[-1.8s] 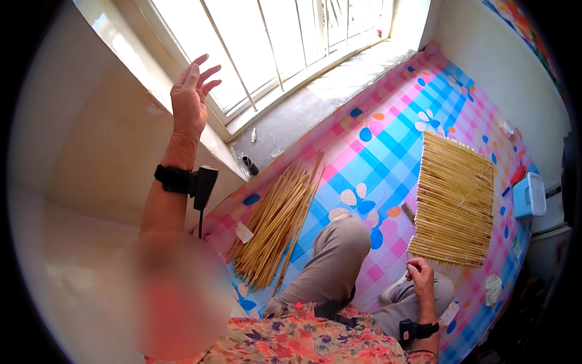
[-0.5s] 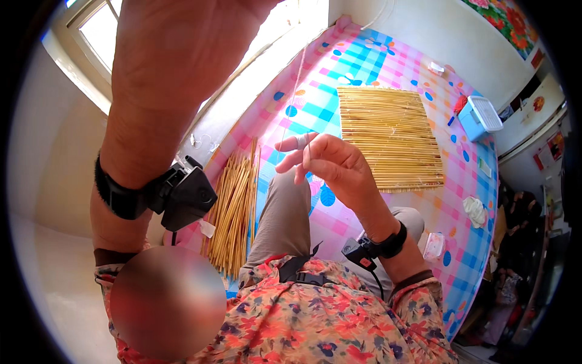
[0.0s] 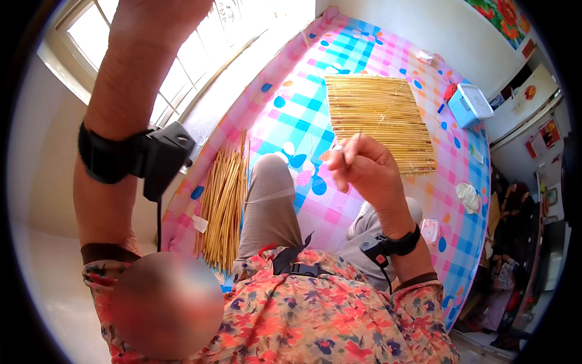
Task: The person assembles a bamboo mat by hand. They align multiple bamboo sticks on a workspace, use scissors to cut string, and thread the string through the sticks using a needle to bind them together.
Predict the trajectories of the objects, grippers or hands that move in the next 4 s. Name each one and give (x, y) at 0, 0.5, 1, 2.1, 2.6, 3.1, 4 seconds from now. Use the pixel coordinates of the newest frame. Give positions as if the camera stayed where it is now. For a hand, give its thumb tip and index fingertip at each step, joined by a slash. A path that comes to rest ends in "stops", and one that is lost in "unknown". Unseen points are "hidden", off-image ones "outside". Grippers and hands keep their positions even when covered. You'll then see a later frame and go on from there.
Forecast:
metal sewing needle: (345, 160) (409, 179) (413, 179) (354, 133) (351, 129) (353, 129) (344, 150)
white string: (296, 182) (281, 96) (253, 126) (350, 137) (339, 139) (334, 138) (341, 156)
right hand: (343, 153)/(335, 153) (413, 183)/(410, 184) (416, 187)/(415, 187) (355, 139)/(353, 141) (352, 138)/(351, 138) (354, 134)/(354, 134) (347, 148)/(347, 149)

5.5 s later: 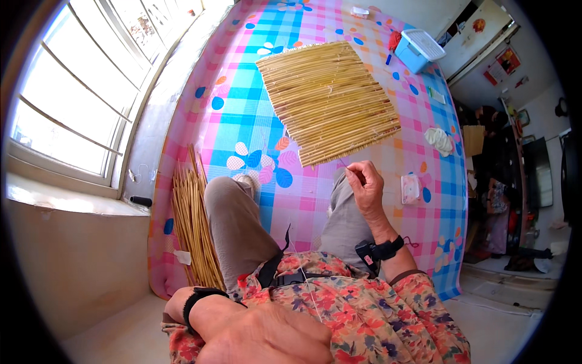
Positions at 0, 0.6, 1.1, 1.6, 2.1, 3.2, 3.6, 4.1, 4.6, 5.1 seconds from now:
metal sewing needle: (344, 165) (332, 185) (321, 207) (310, 213) (284, 207) (278, 204) stops
white string: (307, 284) (308, 200) (310, 215) (303, 214) (280, 214) (271, 213) (274, 212) stops
left hand: outside (295, 213)/(299, 212) (303, 219)/(306, 219) (293, 220)/(296, 220) (271, 217)/(271, 215) (269, 211)/(265, 210) (268, 211)/(266, 210) (267, 211)/(266, 209) (266, 207)/(264, 208) (267, 206)/(267, 205)
right hand: (349, 171)/(352, 169) (330, 188)/(328, 184) (318, 209)/(315, 203) (317, 214)/(318, 208) (289, 222)/(284, 217) unknown

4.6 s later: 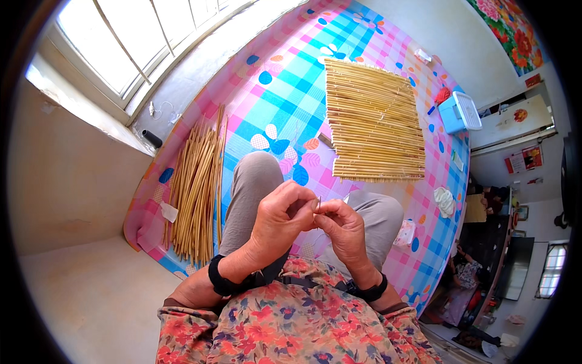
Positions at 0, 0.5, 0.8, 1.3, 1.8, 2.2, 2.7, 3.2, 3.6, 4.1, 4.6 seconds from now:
metal sewing needle: (319, 203) (318, 205) (319, 204) (331, 210) (363, 191) (319, 190) (305, 188) (292, 204) (281, 206) (279, 212) hidden
white string: (316, 210) (317, 209) (319, 209) (327, 223) (322, 206) (260, 195) (225, 198) (225, 212) (215, 216) (213, 217) (211, 219)
left hand: (313, 204)/(313, 203) (314, 202)/(314, 201) (316, 204)/(316, 204) (329, 219)/(328, 218) (307, 221)/(306, 223) (200, 208)/(203, 206) (140, 211)/(141, 211) (149, 229)/(150, 229) (134, 226)/(137, 222) stops
right hand: (318, 216)/(316, 209) (318, 217)/(315, 210) (319, 217)/(316, 208) (339, 205)/(336, 203) (377, 187)/(370, 189) (330, 186)/(325, 189) (313, 183)/(310, 186) (295, 201)/(294, 204) (288, 202)/(284, 204) (283, 210)/(280, 211) (281, 213)/(277, 218)

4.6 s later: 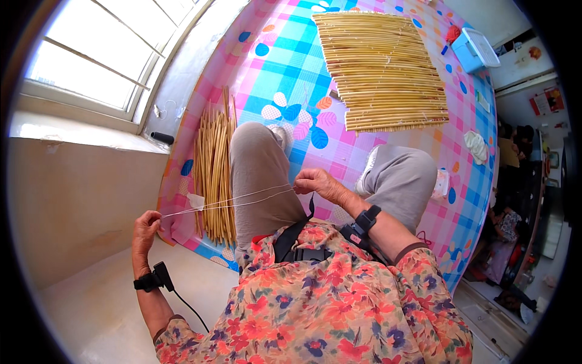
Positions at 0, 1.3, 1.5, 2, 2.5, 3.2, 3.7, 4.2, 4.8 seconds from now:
white string: (229, 199) (450, 164) (450, 185) (384, 164) (375, 108) (353, 83) (348, 83) stops
left hand: (159, 220)/(160, 217) (282, 143)/(287, 138) (314, 162)/(316, 158) (378, 166)/(389, 156) (372, 112)/(373, 110) (344, 83)/(345, 87) (344, 83)/(344, 88) stops
right hand: (297, 180)/(296, 185) (522, 184)/(520, 181) (523, 203)/(522, 199) (398, 176)/(404, 178) (382, 107)/(386, 107) (362, 75)/(360, 77) (355, 81)/(351, 81) (352, 81)/(349, 81) (350, 82)/(349, 83)

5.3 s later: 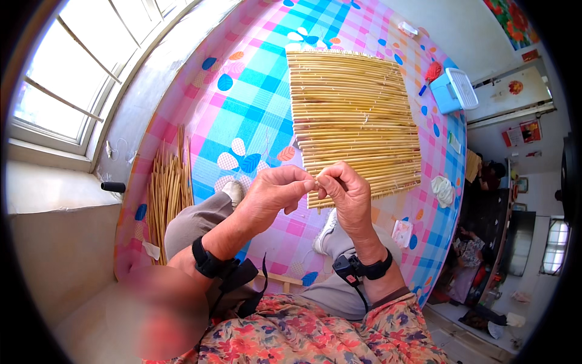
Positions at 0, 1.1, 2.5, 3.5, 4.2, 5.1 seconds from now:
white string: (316, 181) (340, 166) (337, 215) (326, 181) (309, 182) (319, 187)
left hand: (309, 182)/(310, 187) (297, 177)/(297, 184) (281, 202)/(282, 201) (314, 186)/(314, 186) (310, 181)/(312, 187) (315, 192)/(317, 194)
right hand: (321, 177)/(320, 179) (396, 153)/(388, 153) (384, 206)/(380, 206) (340, 184)/(336, 182) (312, 195)/(317, 190) (324, 184)/(319, 186)

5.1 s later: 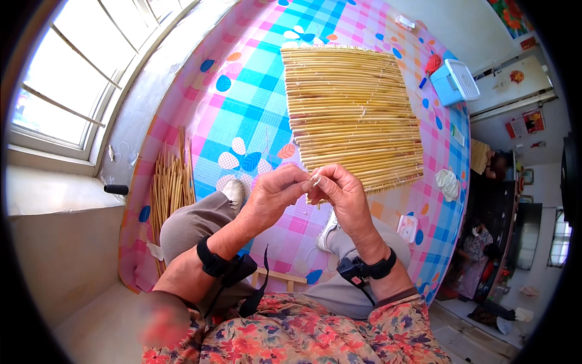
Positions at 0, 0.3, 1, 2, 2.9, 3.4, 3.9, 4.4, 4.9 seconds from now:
white string: (315, 180) (318, 182) (313, 180) (313, 179) (311, 181) (312, 183) (313, 184) (314, 187) (317, 192)
right hand: (320, 176)/(315, 179) (319, 178)/(316, 180) (319, 179)/(324, 171) (318, 180)/(313, 174) (317, 183)/(314, 180) (323, 184)/(315, 181) (320, 184)/(317, 177) (319, 186)/(319, 182) (322, 189)/(322, 186)

